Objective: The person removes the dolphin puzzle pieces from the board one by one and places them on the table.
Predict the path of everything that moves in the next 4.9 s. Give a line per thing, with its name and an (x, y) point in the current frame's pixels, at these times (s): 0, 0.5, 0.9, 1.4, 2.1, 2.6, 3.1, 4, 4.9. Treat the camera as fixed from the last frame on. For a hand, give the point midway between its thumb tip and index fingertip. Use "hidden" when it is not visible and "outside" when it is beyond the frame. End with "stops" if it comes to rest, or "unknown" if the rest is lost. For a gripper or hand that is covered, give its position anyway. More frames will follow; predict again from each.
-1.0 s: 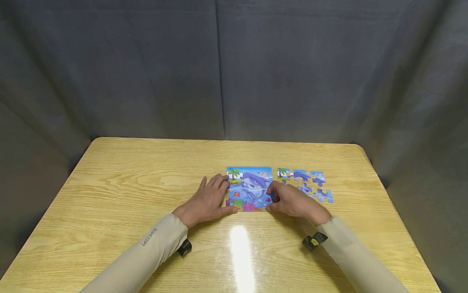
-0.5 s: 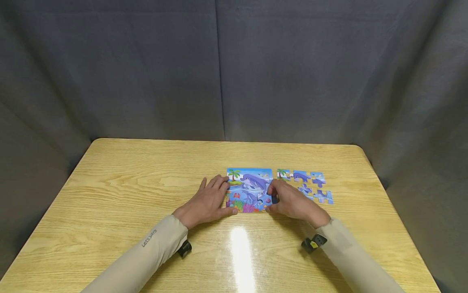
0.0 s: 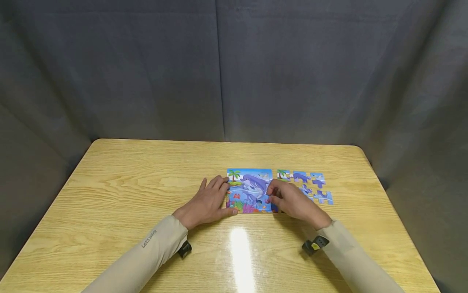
blue corner puzzle piece with red fish: (265, 203) (269, 200) (278, 199) (293, 198) (308, 199) (317, 204) (328, 212) stops
right hand: (267, 194) (274, 192) (283, 191) (298, 190) (312, 193) (320, 196) (330, 203) stops

